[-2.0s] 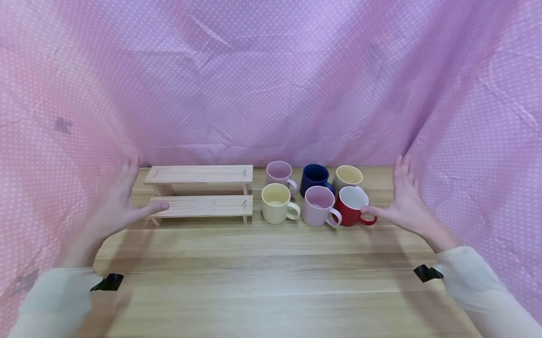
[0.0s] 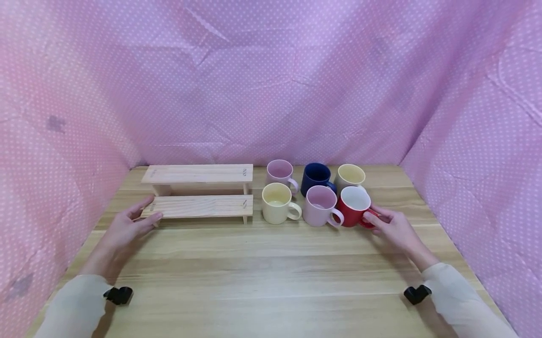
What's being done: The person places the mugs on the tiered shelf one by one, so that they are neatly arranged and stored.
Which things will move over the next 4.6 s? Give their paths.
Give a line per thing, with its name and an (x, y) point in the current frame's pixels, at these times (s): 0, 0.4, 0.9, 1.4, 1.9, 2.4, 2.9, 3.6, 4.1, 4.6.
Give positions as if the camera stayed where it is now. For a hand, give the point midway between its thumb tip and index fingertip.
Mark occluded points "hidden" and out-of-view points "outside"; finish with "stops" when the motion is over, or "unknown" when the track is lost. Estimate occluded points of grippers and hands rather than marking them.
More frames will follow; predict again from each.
red mug with white interior: (353, 206) (353, 206) (353, 206) (353, 205) (353, 206) (354, 205) (360, 193) (340, 176) (310, 174) (282, 169)
right hand: (368, 211) (367, 212) (366, 213) (366, 213) (367, 214) (370, 212) (378, 199) (359, 178) (329, 172) (298, 166)

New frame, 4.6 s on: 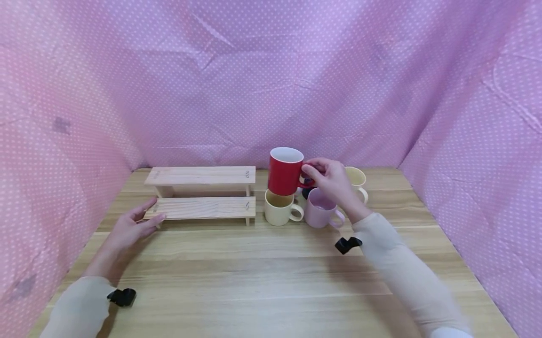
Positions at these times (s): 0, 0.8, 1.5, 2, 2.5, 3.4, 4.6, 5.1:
red mug with white interior: (285, 171) (188, 160) (162, 164) (158, 161) stops
right hand: (300, 167) (195, 154) (168, 161) (163, 160) (162, 159) (175, 161) (326, 185) (336, 207)

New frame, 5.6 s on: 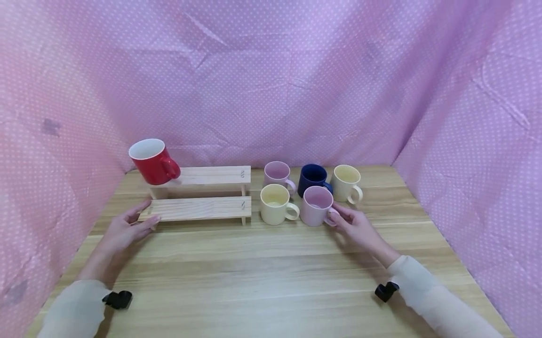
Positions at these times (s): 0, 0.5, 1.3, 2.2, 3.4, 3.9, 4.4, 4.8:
pink mug: (317, 206) (317, 206) (316, 206) (316, 206) (319, 200) (318, 190) (301, 179) (272, 165)
right hand: (330, 210) (327, 210) (326, 215) (326, 214) (332, 207) (331, 197) (315, 184) (284, 167)

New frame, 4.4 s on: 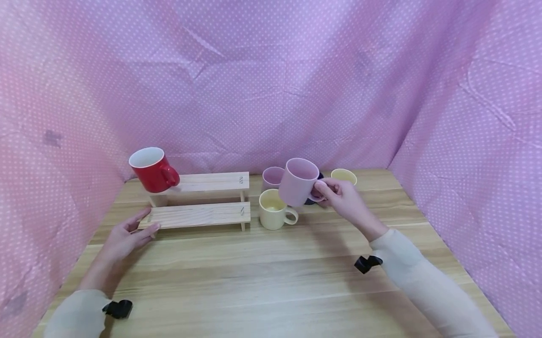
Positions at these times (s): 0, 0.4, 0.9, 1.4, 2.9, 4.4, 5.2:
pink mug: (298, 182) (270, 169) (225, 161) (207, 161) (191, 167) stops
right hand: (312, 187) (281, 171) (236, 162) (217, 163) (199, 168) (236, 166) (294, 209)

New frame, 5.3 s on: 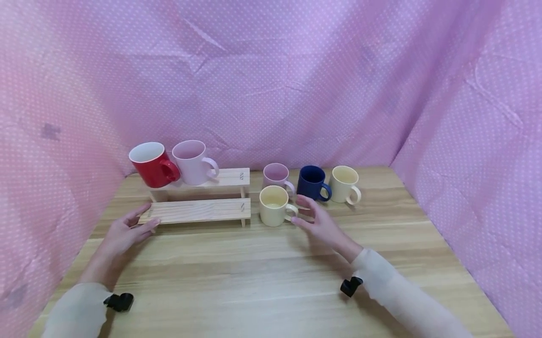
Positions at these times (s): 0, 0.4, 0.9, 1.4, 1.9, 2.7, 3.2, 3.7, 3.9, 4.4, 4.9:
pale yellow mug: (274, 206) (274, 206) (274, 205) (273, 205) (273, 204) (273, 204) (274, 205) (273, 206) (273, 202) (266, 181) (249, 159)
right hand: (293, 209) (289, 211) (287, 208) (285, 211) (284, 212) (284, 213) (285, 214) (286, 213) (286, 209) (279, 187) (260, 163)

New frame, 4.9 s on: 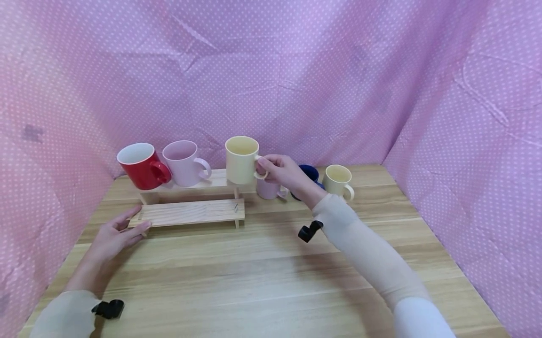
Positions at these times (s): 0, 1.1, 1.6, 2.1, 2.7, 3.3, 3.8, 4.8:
pale yellow mug: (242, 160) (222, 161) stops
right hand: (254, 163) (230, 160) (229, 162) (230, 161) (232, 162) (269, 155) (334, 157) (347, 184)

